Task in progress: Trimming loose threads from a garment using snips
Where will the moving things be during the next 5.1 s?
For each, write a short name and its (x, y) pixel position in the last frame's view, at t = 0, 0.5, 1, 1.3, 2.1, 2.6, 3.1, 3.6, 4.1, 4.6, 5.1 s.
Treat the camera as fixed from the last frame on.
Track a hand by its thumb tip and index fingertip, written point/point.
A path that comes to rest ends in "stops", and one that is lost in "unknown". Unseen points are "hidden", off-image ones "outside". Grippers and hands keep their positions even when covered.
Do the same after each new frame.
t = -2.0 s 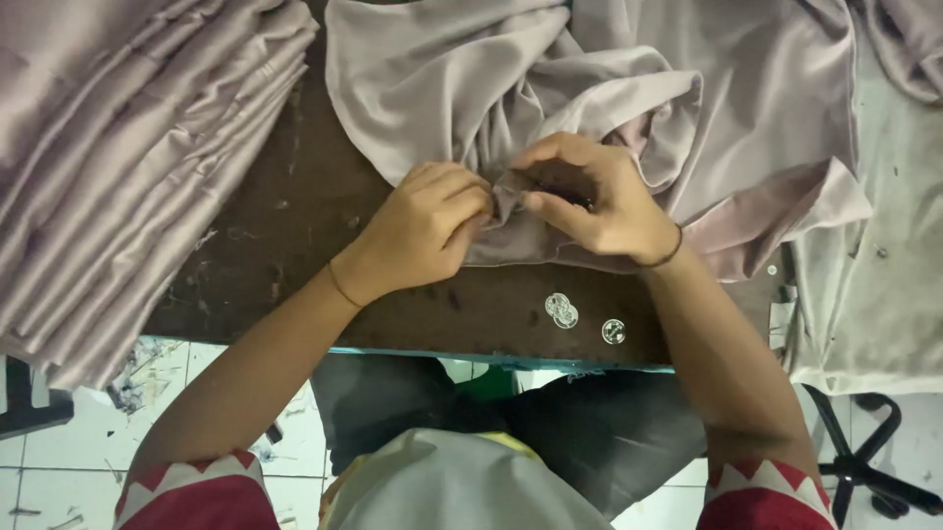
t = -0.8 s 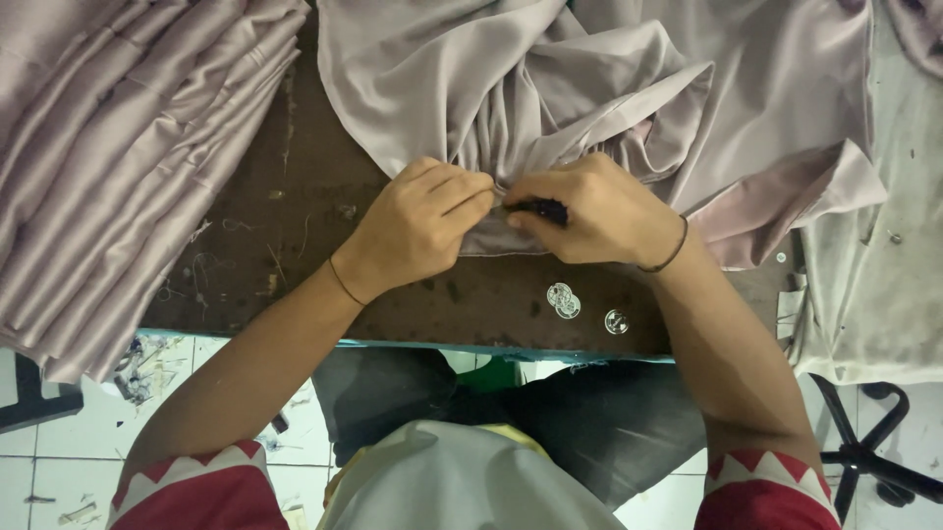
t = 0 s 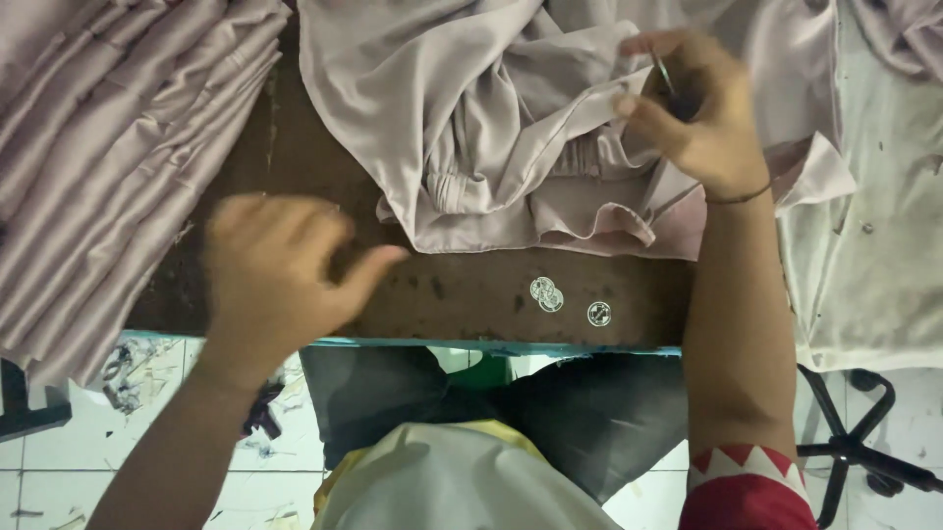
mauve satin garment: (567, 125) (575, 105) (586, 111) (578, 108) (576, 104) (574, 86) (578, 93) (573, 103) (570, 93) (570, 94) (561, 111)
dark thread snips: (672, 85) (642, 84) (647, 76) (642, 76) (656, 80) (585, 123) (600, 108) (615, 101) (583, 119) (576, 123) (614, 87)
left hand: (403, 251)/(348, 233) (435, 85)/(442, 93) (503, 115)/(499, 119) (558, 109)/(566, 106) (537, 87)/(535, 91) (544, 91)/(542, 91) (547, 123)/(544, 125) (545, 126)/(538, 127) (530, 75)/(530, 74) (538, 78)/(538, 84) (428, 66)/(445, 56)
right hand: (613, 97)/(630, 61) (605, 76)/(609, 69) (615, 79)/(626, 55) (609, 82)/(626, 57) (628, 78)/(625, 41) (562, 137)/(570, 112) (581, 120)/(589, 104) (581, 113)/(587, 97) (559, 133)/(574, 121) (550, 134)/(557, 117) (580, 100)/(591, 85)

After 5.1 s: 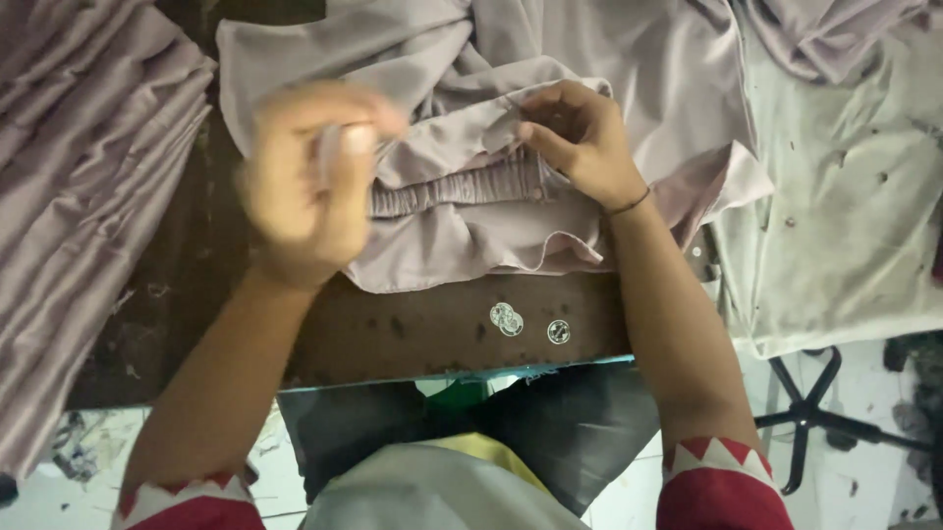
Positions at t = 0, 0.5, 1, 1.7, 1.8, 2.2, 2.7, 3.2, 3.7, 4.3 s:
mauve satin garment: (501, 140) (513, 139) (515, 134) (511, 136) (507, 137) (504, 123) (495, 125) (494, 124) (500, 121) (498, 137)
dark thread snips: (548, 115) (659, 88) (644, 88) (662, 102) (646, 105) (682, 71) (725, 68) (707, 124) (644, 147) (622, 178)
left hand: (352, 130)/(369, 118) (228, 248)/(220, 274) (384, 130)/(380, 138) (385, 167)/(377, 138) (386, 181)/(376, 142) (232, 117)/(178, 88) (255, 117)/(228, 79) (313, 146)/(340, 156) (303, 79)/(290, 101) (295, 73)/(271, 97)
right hand: (517, 129)/(527, 113) (629, 54)/(634, 43) (610, 67)/(628, 53) (608, 106)/(638, 108) (591, 120)/(625, 99) (640, 101)/(672, 81) (695, 91)/(704, 47) (678, 137)/(667, 109) (619, 194)/(586, 140) (592, 222)/(582, 172)

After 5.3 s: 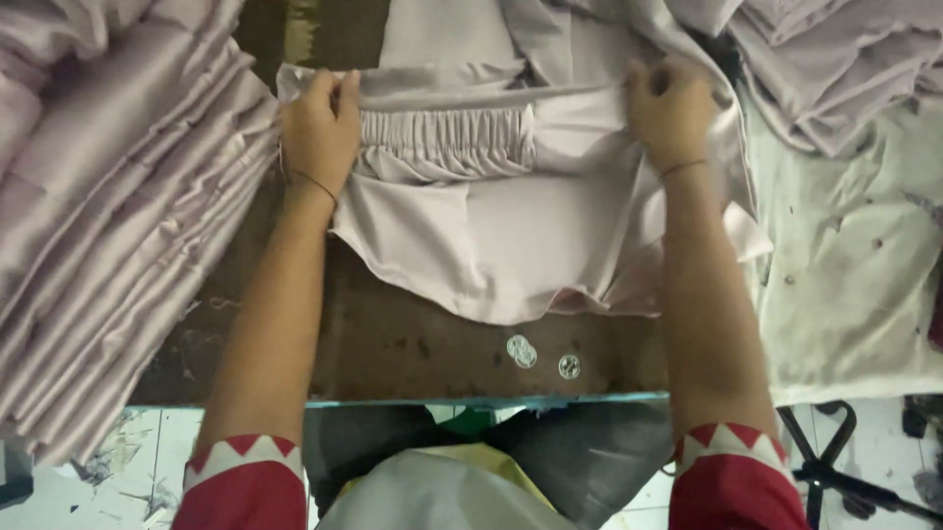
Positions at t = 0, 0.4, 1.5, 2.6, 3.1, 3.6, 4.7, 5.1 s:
mauve satin garment: (530, 155) (526, 163) (536, 185) (538, 177) (531, 171) (525, 170) (557, 178) (560, 203)
dark thread snips: (659, 81) (619, 95) (599, 131) (560, 140) (618, 96) (640, 90) (754, 298) (759, 313)
left hand: (354, 75)/(346, 101) (349, 68)/(338, 78) (523, 128)/(521, 133) (531, 121)/(524, 130) (493, 124)/(496, 134) (162, 387)/(188, 411) (402, 347)/(406, 333) (338, 280)/(343, 253)
right hand: (633, 63)/(651, 93) (601, 84)/(624, 106) (562, 135)/(550, 105) (548, 157)/(552, 147) (591, 97)/(608, 87) (600, 82)/(613, 77) (735, 298)/(745, 279) (728, 317)/(735, 268)

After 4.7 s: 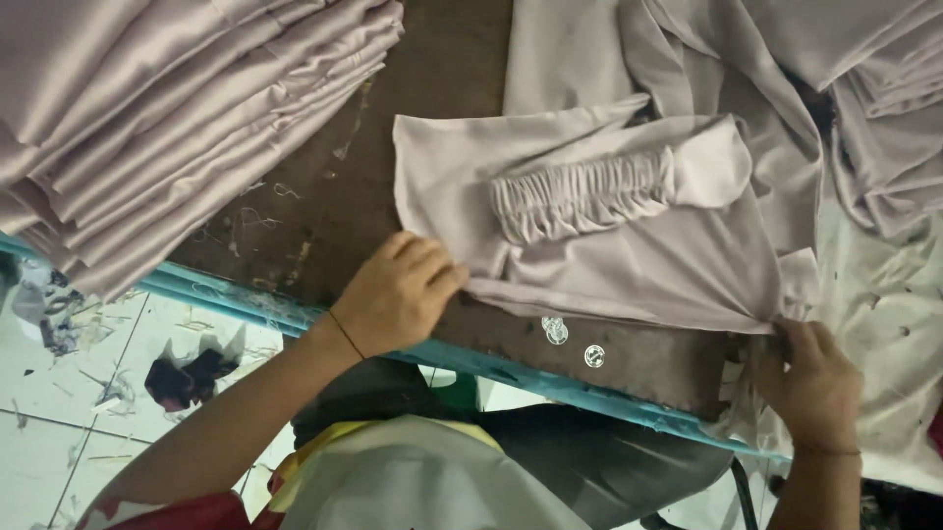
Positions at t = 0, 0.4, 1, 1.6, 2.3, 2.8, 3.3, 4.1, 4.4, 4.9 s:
mauve satin garment: (634, 177) (634, 199) (621, 205) (608, 166) (586, 187) (549, 199) (549, 199) (593, 198) (570, 193) (562, 190)
dark thread snips: (781, 346) (794, 354) (762, 277) (569, 186) (501, 137) (502, 140) (501, 142) (485, 212) (425, 219) (430, 217)
left hand: (458, 283)/(463, 272) (408, 204)/(421, 179) (363, 122)/(363, 119) (369, 127)/(375, 132) (376, 129)/(378, 121) (374, 248)/(424, 198) (417, 244)/(424, 197) (375, 154)/(371, 155) (388, 176)/(386, 168) (392, 183)/(383, 164)
right hand: (762, 341)/(777, 326) (761, 351)/(783, 307) (735, 265)/(752, 286) (541, 189)/(544, 133) (484, 139)/(488, 110) (485, 140)/(486, 109) (483, 139)/(485, 121) (451, 209)/(464, 156) (408, 229)/(420, 192) (412, 226)/(420, 192)

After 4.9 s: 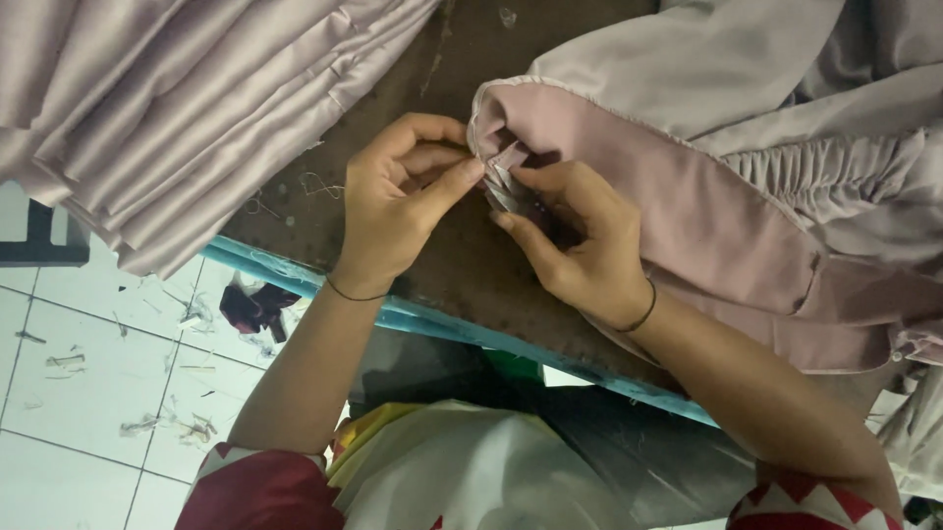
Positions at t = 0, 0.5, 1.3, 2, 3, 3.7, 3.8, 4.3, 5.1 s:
left hand: (484, 159)/(472, 130) (478, 159)/(472, 138) (452, 146)/(458, 126) (446, 132)/(457, 126) (449, 139)/(452, 133) (472, 157)/(472, 150) (470, 156)/(477, 143) (469, 155)/(476, 143) (462, 151)/(469, 140)
right hand: (503, 213)/(518, 170) (498, 219)/(509, 179) (510, 222)/(525, 178) (503, 222)/(519, 193) (511, 219)/(526, 178) (507, 227)/(520, 197) (511, 225)/(516, 188) stops

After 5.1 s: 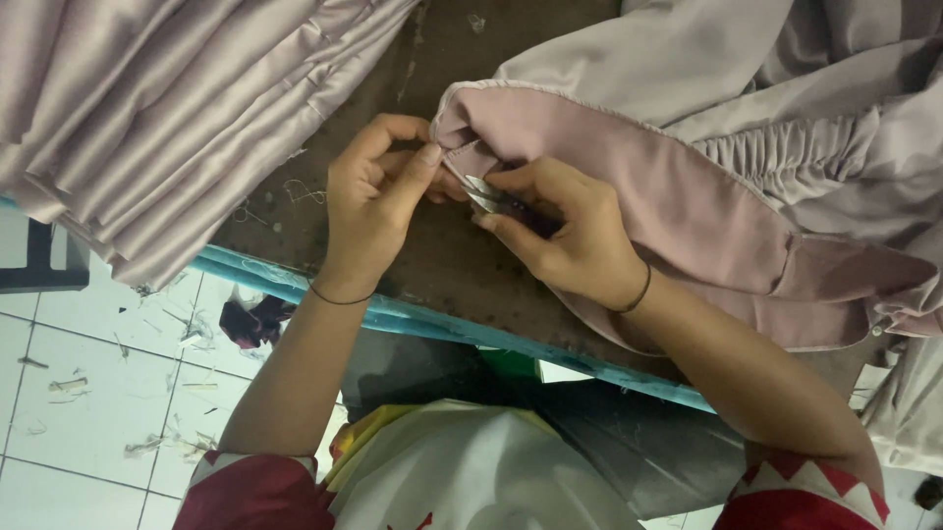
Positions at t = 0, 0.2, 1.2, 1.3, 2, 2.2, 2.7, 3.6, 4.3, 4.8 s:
mauve satin garment: (693, 162) (694, 162) (705, 245) (705, 245) (705, 245) (723, 240) (685, 235) (674, 231) (660, 233) (669, 234)
dark thread snips: (504, 205) (505, 206) (628, 163) (706, 167) (848, 393) (698, 367) (697, 416) (722, 424) (742, 439) (727, 435)
left hand: (436, 147)/(442, 136) (436, 147)/(443, 136) (499, 249)/(477, 255) (522, 266)/(502, 260) (508, 254)/(522, 257) (514, 266)/(531, 263) (649, 366)/(667, 357) (674, 375)/(667, 384) (662, 476)/(654, 450) (687, 367)/(678, 365)
right hand: (485, 216)/(491, 173) (482, 213)/(485, 178) (615, 166)/(616, 111) (692, 170)/(705, 115) (784, 365)/(829, 341) (665, 357)/(679, 329) (664, 393)/(677, 392) (695, 412)/(740, 384) (715, 421)/(749, 411) (702, 414)/(737, 407)

